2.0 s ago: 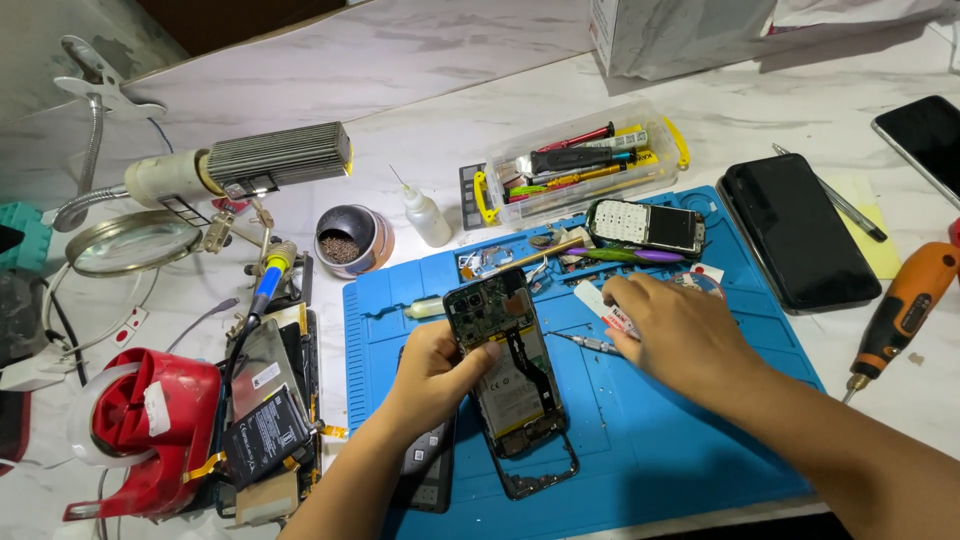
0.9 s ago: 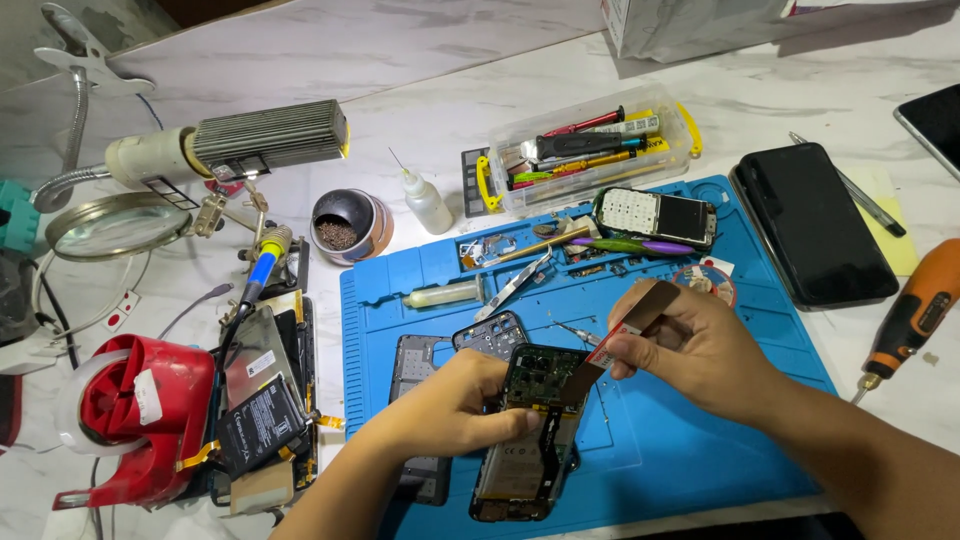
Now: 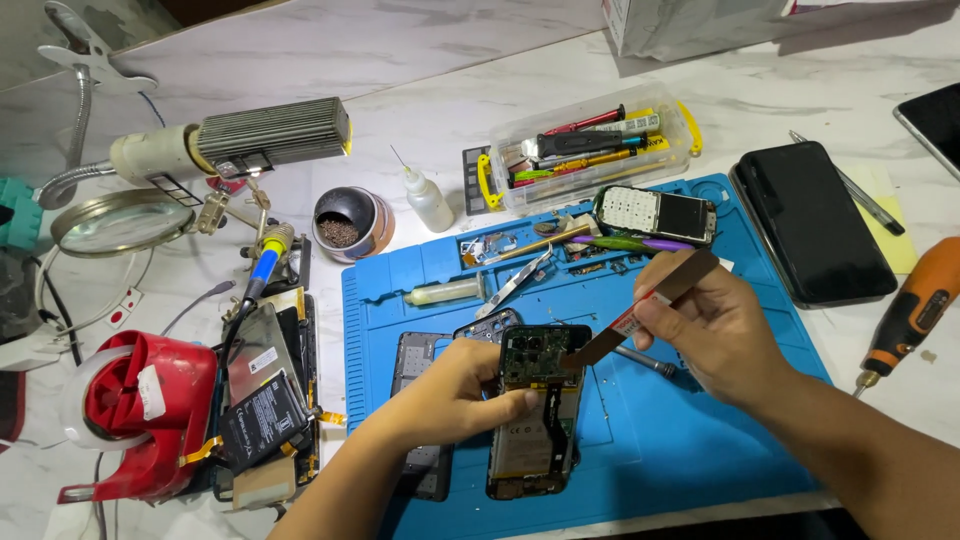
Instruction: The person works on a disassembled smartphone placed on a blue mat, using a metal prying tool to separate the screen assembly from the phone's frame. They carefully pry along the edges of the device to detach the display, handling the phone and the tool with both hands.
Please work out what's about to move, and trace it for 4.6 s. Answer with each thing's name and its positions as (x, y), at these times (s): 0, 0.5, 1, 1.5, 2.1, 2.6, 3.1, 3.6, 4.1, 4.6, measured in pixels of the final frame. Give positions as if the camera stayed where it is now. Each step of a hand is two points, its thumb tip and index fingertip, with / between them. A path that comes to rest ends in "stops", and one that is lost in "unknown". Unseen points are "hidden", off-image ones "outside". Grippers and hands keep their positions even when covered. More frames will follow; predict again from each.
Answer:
opened smartphone with exposed battery: (537, 411) (536, 398) (536, 395) (529, 368) (502, 332) (514, 356) (498, 333) (485, 326) stops
flat metal prying tool with red label: (641, 312) (623, 325) (624, 321) (615, 377) (610, 395) (662, 309) (644, 317) (634, 319) (600, 331) (575, 340)
small black phone speaker cover: (526, 486) (541, 466) (541, 465) (557, 441) (551, 402) (551, 423) (550, 401) (539, 395) stops
left hand: (538, 397)/(514, 409) (535, 386)/(515, 392) (534, 386)/(503, 396) (516, 359)/(519, 359) (480, 330)/(498, 323) (500, 353)/(505, 358) (476, 333)/(490, 333) (458, 322)/(476, 313) (459, 317)/(475, 309) (468, 314)/(478, 314)
right hand: (642, 309)/(636, 300) (624, 322)/(616, 321) (623, 323)/(609, 320) (614, 377)/(606, 375) (606, 393)/(598, 394) (676, 309)/(657, 300) (656, 319)/(640, 309) (642, 323)/(621, 314) (597, 367)/(567, 353) (595, 359)/(579, 356)

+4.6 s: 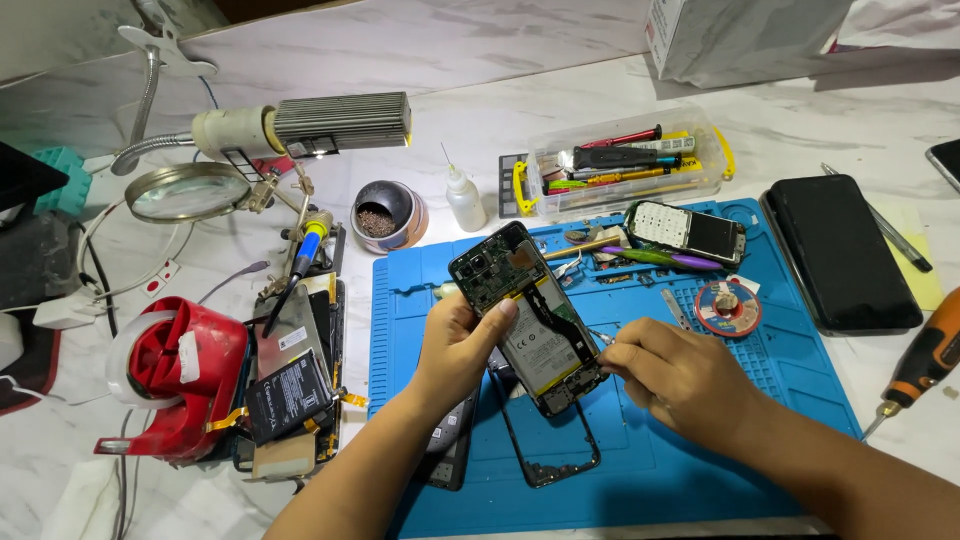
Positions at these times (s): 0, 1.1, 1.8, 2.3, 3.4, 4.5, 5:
opened smartphone with exposed battery: (528, 318) (476, 274) (504, 293) (503, 288) (504, 277) (515, 294) (462, 260)
flat metal prying tool with red label: (606, 343) (620, 347) (631, 354) (661, 344) (641, 345) (648, 351) hidden
small black phone speaker cover: (571, 388) (569, 336) (579, 362) (583, 358) (601, 354) (613, 349) (582, 297)
left hand: (510, 306)/(517, 308) (450, 281)/(464, 286) (477, 288)/(491, 283) (477, 288)/(491, 280) (498, 306)/(494, 277) (508, 315)/(491, 273) (469, 274)/(455, 254)
right hand: (624, 364)/(609, 358) (626, 340)/(627, 337) (627, 355)/(625, 348) (625, 354)/(629, 353) (598, 400)/(604, 346) (622, 359)/(618, 337) (634, 369)/(638, 330)

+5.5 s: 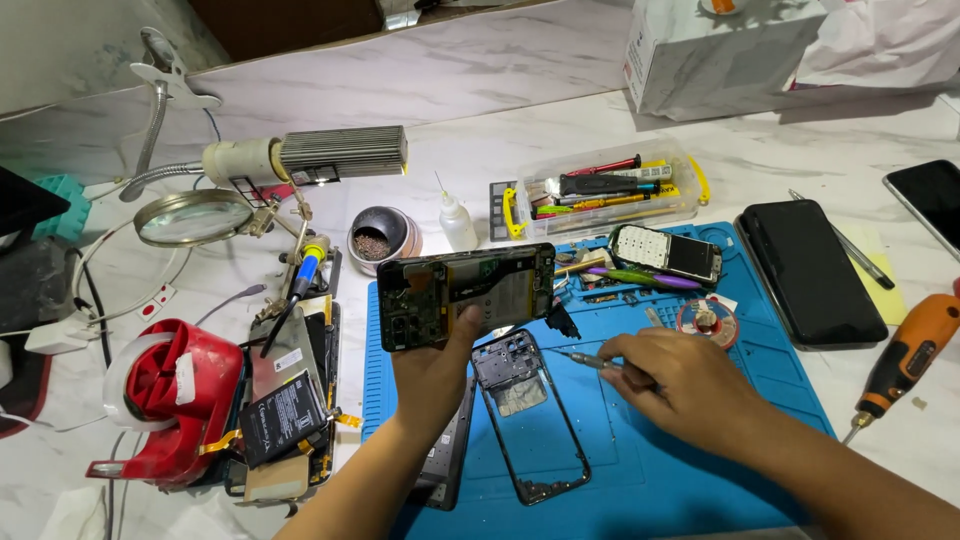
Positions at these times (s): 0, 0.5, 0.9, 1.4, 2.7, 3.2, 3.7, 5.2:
opened smartphone with exposed battery: (466, 295) (477, 305) (476, 304) (480, 307) (500, 322) (494, 319) stops
slim silver precision screwdriver: (603, 364) (611, 347) (611, 347) (614, 352) stops
small black phone speaker cover: (561, 320) (567, 328) (567, 327) (567, 327) (578, 346) (563, 332) stops
left hand: (474, 315)/(452, 288) (485, 325)/(469, 299) (484, 324)/(467, 299) (490, 328)/(471, 297) (509, 351)/(495, 313) (505, 346)/(495, 317) (501, 345)/(484, 321) (501, 345)/(486, 312)
right hand: (610, 375)/(605, 362) (613, 359)/(603, 337) (612, 361)/(605, 337) (612, 360)/(606, 340) (611, 369)/(629, 309) (612, 359)/(603, 337) stops

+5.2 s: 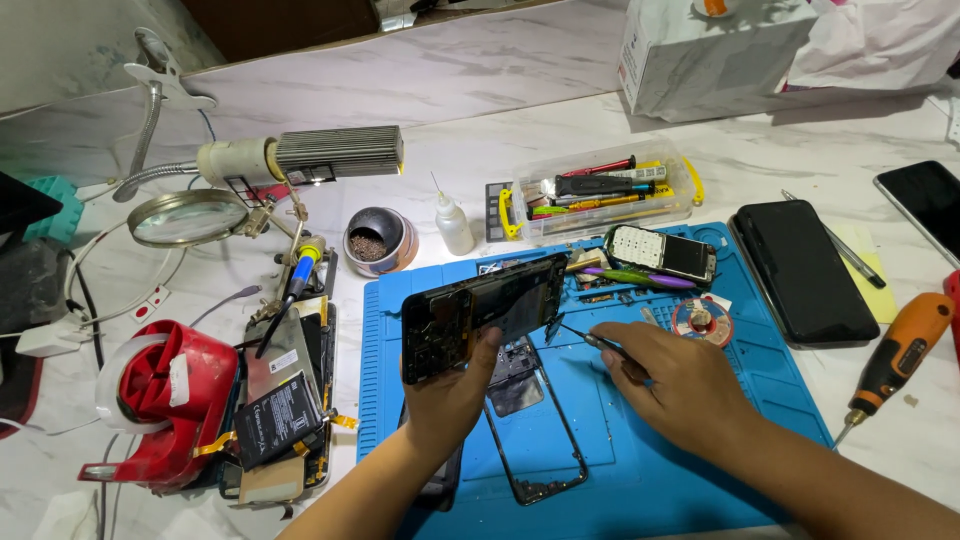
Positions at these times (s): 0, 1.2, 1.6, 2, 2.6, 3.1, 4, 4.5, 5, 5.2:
opened smartphone with exposed battery: (483, 315) (493, 320) (496, 324) (489, 316) (507, 323) (476, 304) (426, 277) (409, 273) (425, 273) (452, 284)
slim silver precision screwdriver: (610, 349) (605, 346) (607, 350) (602, 375) (599, 398) stops
small black phone speaker cover: (554, 327) (557, 326) (556, 330) (551, 322) (586, 358) (589, 375) (568, 394) (457, 419) (449, 438) (449, 438)
left hand: (497, 342)/(481, 310) (503, 347)/(495, 321) (507, 349)/(499, 322) (501, 341)/(491, 314) (512, 344)/(497, 313) (487, 321)/(460, 281) (437, 292)/(414, 271) (420, 287)/(409, 275) (429, 287)/(421, 272) (447, 303)/(459, 280)
right hand: (608, 358)/(594, 333) (609, 364)/(615, 318) (603, 366)/(619, 317) (597, 380)/(597, 369) (584, 381)/(610, 350) (591, 350)/(585, 352) (562, 377)/(552, 377) (439, 415)/(440, 410) (491, 382)/(467, 385) (612, 339)/(572, 328)

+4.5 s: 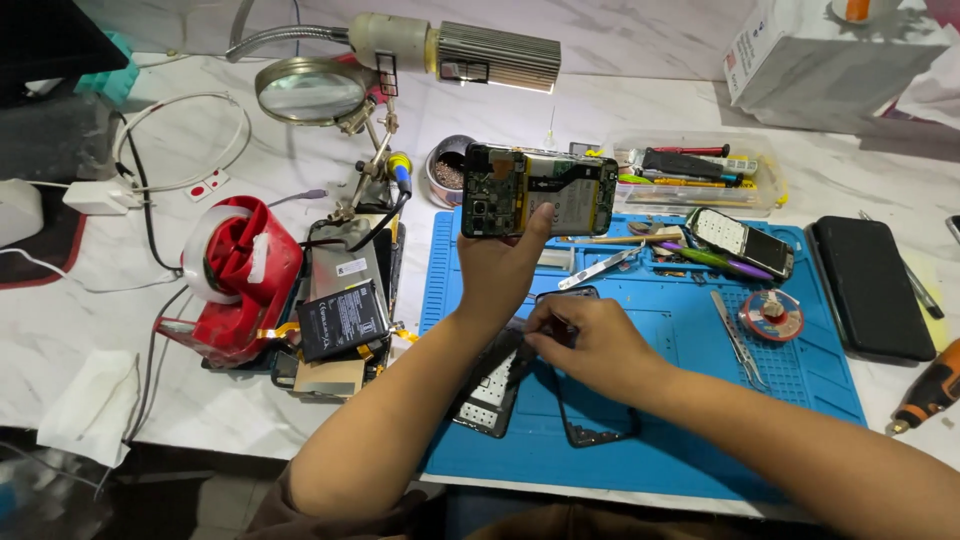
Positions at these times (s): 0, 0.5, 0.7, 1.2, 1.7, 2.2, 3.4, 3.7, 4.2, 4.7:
opened smartphone with exposed battery: (538, 193) (548, 199) (579, 213) (619, 247) (623, 255) (617, 259) (620, 266) (622, 269) (641, 285) (640, 286)
flat metal prying tool with red label: (735, 339) (735, 339) (735, 339) (773, 297) (801, 276) (816, 298) (815, 317) (805, 321) (824, 342) hidden
small black phone speaker cover: (523, 354) (509, 372) stops
left hand: (552, 208)/(533, 197) (553, 212)/(539, 198) (578, 228)/(579, 213) (612, 258)/(610, 249) (611, 267)/(610, 256) (603, 274)/(601, 246) (612, 280)/(610, 256) (615, 280)/(615, 255) (641, 299)/(641, 267) (643, 298)/(651, 267)
right hand: (532, 339)/(532, 335) (631, 304)/(597, 306) (782, 280)/(707, 274) (864, 256)/(760, 284) (833, 258)/(782, 255) (779, 277)/(795, 261) (767, 287)/(764, 274) (759, 286)/(745, 280) (811, 291)/(733, 292) (701, 312)/(699, 292)

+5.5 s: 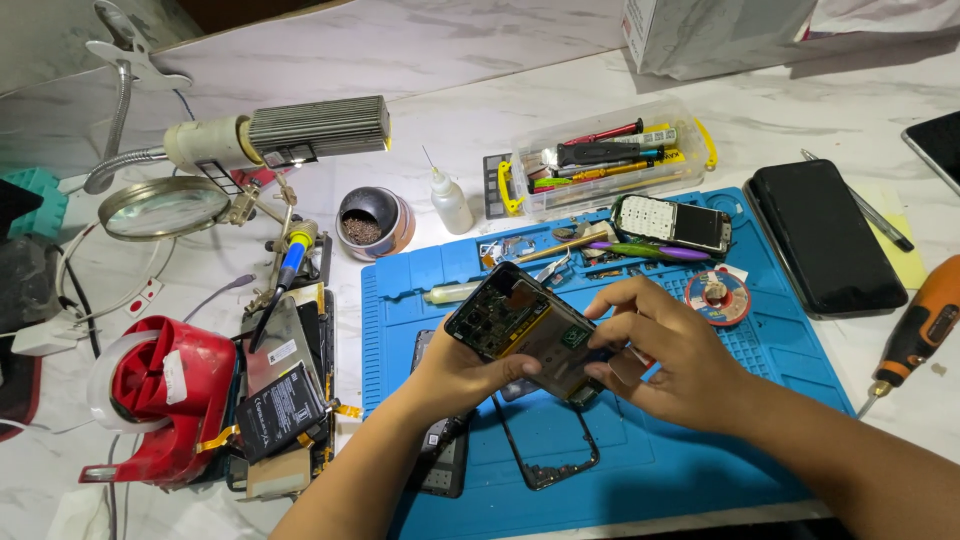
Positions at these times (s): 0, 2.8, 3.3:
opened smartphone with exposed battery: (528, 333) (554, 328) (550, 334)
left hand: (541, 362)/(541, 315) (552, 317)/(544, 323) (563, 332)/(551, 335)
right hand: (592, 360)/(586, 349) (602, 455)/(592, 434) (587, 367)/(588, 329)

